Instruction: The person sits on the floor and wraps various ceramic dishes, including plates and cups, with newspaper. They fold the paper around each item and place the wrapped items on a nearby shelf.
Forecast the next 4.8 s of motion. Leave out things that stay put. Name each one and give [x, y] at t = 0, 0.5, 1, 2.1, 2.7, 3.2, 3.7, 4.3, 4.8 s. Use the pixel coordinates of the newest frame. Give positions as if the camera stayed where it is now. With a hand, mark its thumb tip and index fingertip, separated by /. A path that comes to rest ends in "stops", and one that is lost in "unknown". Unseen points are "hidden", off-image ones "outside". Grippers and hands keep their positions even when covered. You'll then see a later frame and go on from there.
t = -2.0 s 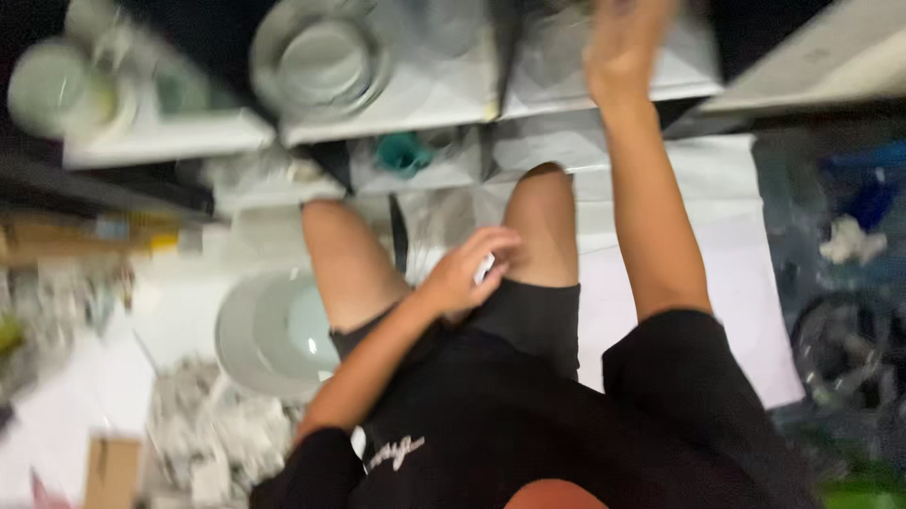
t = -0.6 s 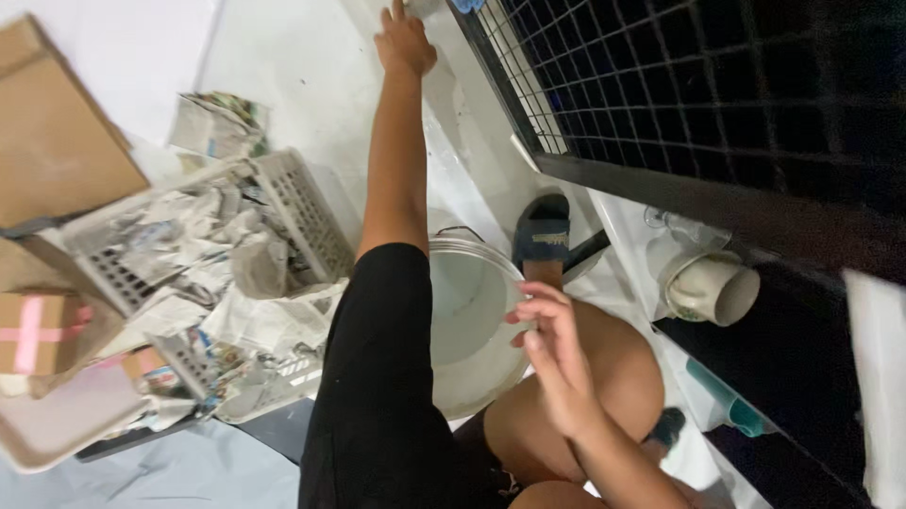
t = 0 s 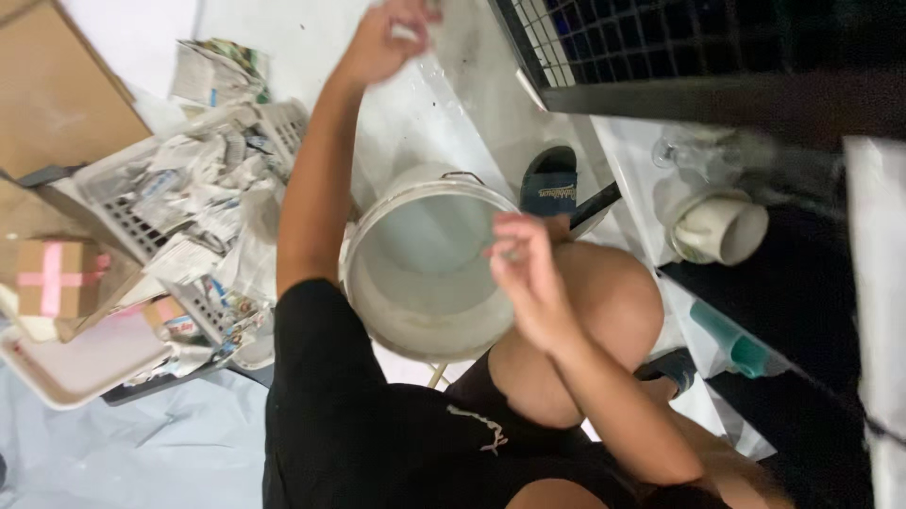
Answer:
small newspaper strip: [406, 28] [639, 398] [677, 395] [673, 379] [706, 367] [706, 355] [732, 354] [718, 363] [743, 360]
left hand: [430, 46]/[436, 21] [582, 461]/[614, 443] [656, 442]/[693, 407] [659, 368]/[672, 359] [712, 346]/[700, 335] [687, 358]/[684, 354] [702, 376]/[708, 363] [703, 345]/[694, 348] [717, 393]/[735, 385]
right hand: [496, 266]/[501, 231] [641, 381]/[633, 347] [675, 393]/[680, 391] [687, 393]/[677, 380] [696, 394]/[723, 400] [672, 396]/[702, 381] [698, 402]/[712, 388] [696, 409]/[733, 405] [709, 402]/[716, 379]

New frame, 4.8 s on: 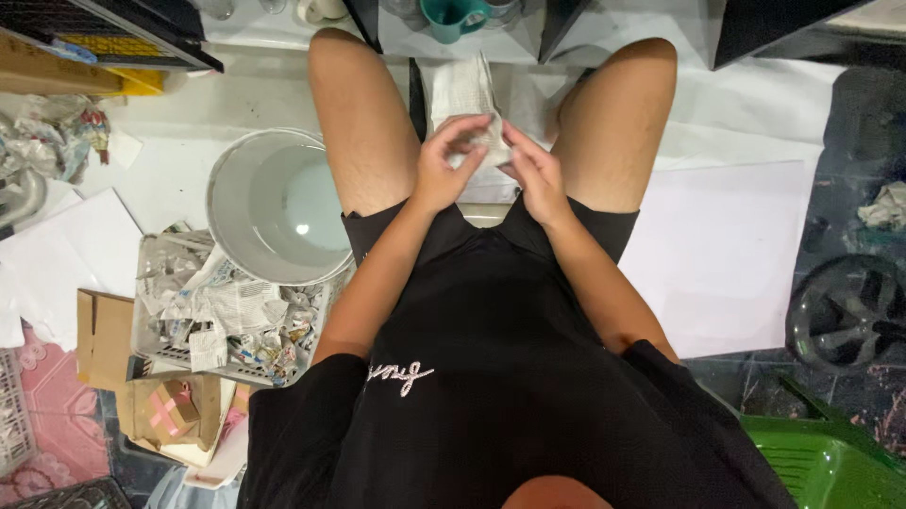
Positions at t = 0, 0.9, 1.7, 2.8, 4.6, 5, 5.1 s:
small newspaper strip: [464, 102] [496, 107] [339, 186] [384, 198] [375, 215] [382, 221] [391, 229]
small clear glass: [217, 7] hidden hidden hidden hidden hidden [300, 180]
left hand: [481, 149]/[484, 123] [471, 142]/[475, 138] [268, 135]/[247, 121] [387, 204]/[314, 153] [417, 273]/[393, 207] [410, 251]/[400, 204] [414, 252]/[408, 210]
right hand: [515, 153]/[505, 128] [510, 148]/[524, 119] [413, 199]/[415, 180] [421, 223]/[421, 217] unknown

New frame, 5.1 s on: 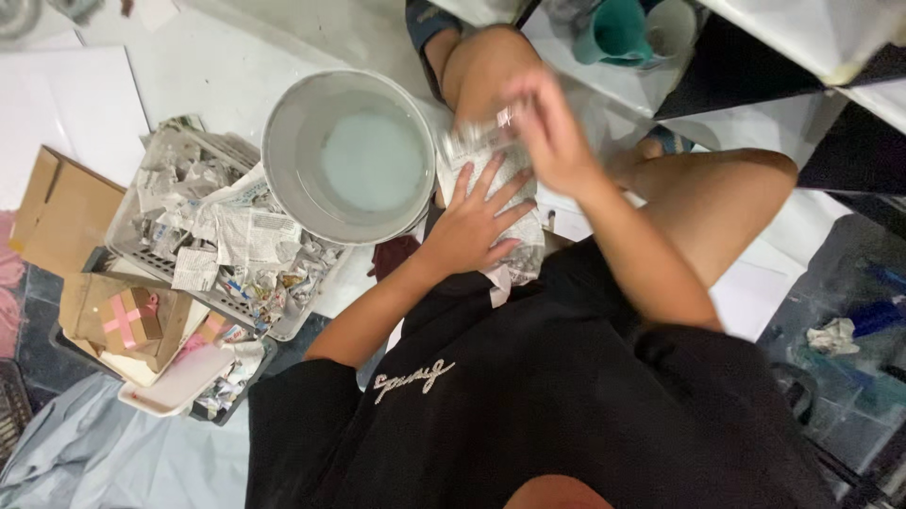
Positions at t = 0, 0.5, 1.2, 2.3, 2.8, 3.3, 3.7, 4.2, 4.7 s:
small newspaper strip: [504, 212] [503, 202] [508, 215] [495, 205] [487, 193] [491, 181] [498, 183] [500, 194] [494, 186]
small clear glass: [481, 136] [494, 129] [496, 154] [515, 142] hidden hidden hidden hidden hidden
left hand: [518, 244]/[533, 202] [460, 147]/[457, 134] [493, 176]/[473, 156] [493, 148]/[500, 128] [485, 141]/[492, 125] [480, 133]/[496, 98] [482, 148]/[498, 112] [476, 162]/[494, 130] [472, 164]/[495, 139]
right hand: [519, 115]/[511, 93] [523, 139]/[525, 132] [537, 153]/[544, 127] [516, 151]/[530, 131] [523, 149]/[533, 143] [524, 143]/[532, 117] [534, 141]/[532, 131] [532, 163]/[532, 139] [520, 169]/[527, 149]

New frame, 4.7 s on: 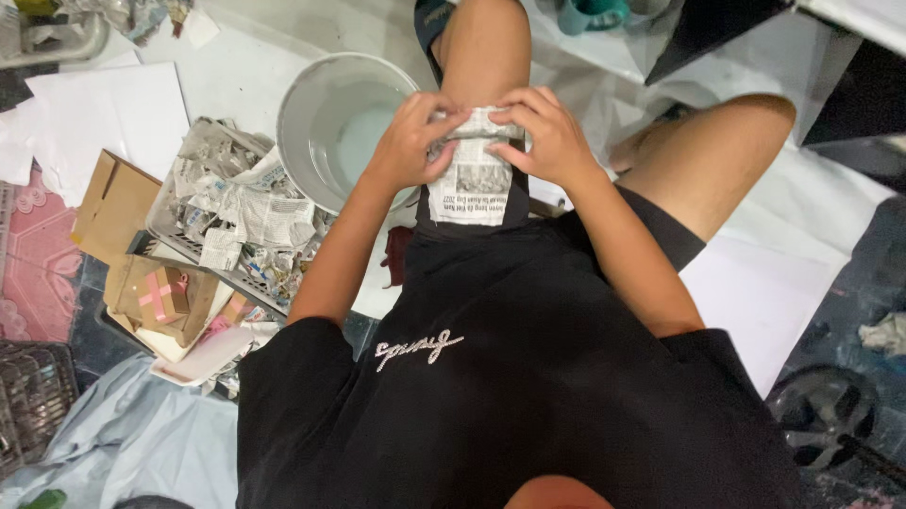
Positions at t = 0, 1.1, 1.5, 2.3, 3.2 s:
small newspaper strip: [473, 167] [473, 177] [456, 169] [462, 175] [502, 185]
left hand: [452, 148]/[467, 121] [460, 152]/[463, 129] [449, 139]/[448, 122] [444, 155]/[443, 148] [487, 193]/[488, 162]
right hand: [497, 150]/[499, 129] [488, 151]/[485, 126] [484, 155]/[483, 141] [481, 168]/[470, 154] [527, 205]/[532, 179]

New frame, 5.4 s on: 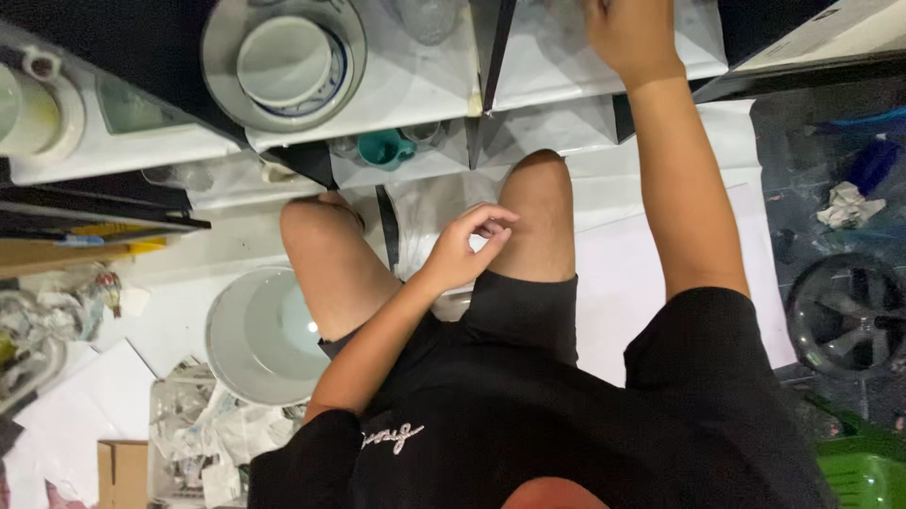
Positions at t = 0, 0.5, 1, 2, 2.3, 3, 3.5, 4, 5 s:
large newspaper sheet with blue headlines: [189, 468] [189, 468] [189, 468] [189, 468] [189, 468] hidden hidden hidden [335, 297]
left hand: [503, 236]/[511, 220] [498, 265]/[504, 246] [445, 256]/[444, 231] [311, 295]/[297, 291] [300, 318]/[288, 308] [231, 435]/[222, 431] [243, 413]/[219, 436] unknown

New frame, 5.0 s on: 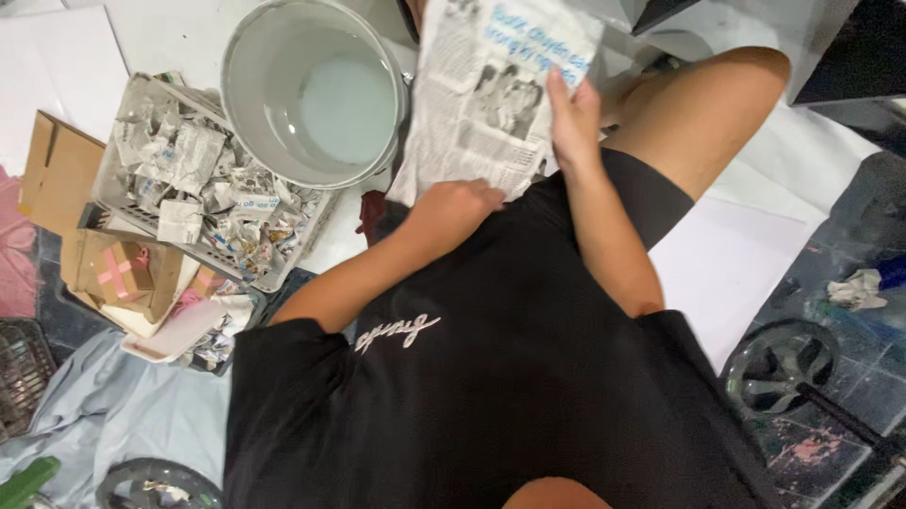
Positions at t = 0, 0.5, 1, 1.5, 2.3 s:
large newspaper sheet with blue headlines: [488, 99] [474, 94] [513, 80] [502, 82] [483, 95]
left hand: [490, 211]/[492, 200] [444, 87]/[441, 74] [535, 136]/[534, 99] [415, 85]/[408, 79] [457, 138]/[468, 117]
right hand: [556, 73]/[546, 66] [496, 98]/[561, 49] [545, 111]/[519, 117] [621, 84]/[600, 61] [591, 87]/[599, 80]

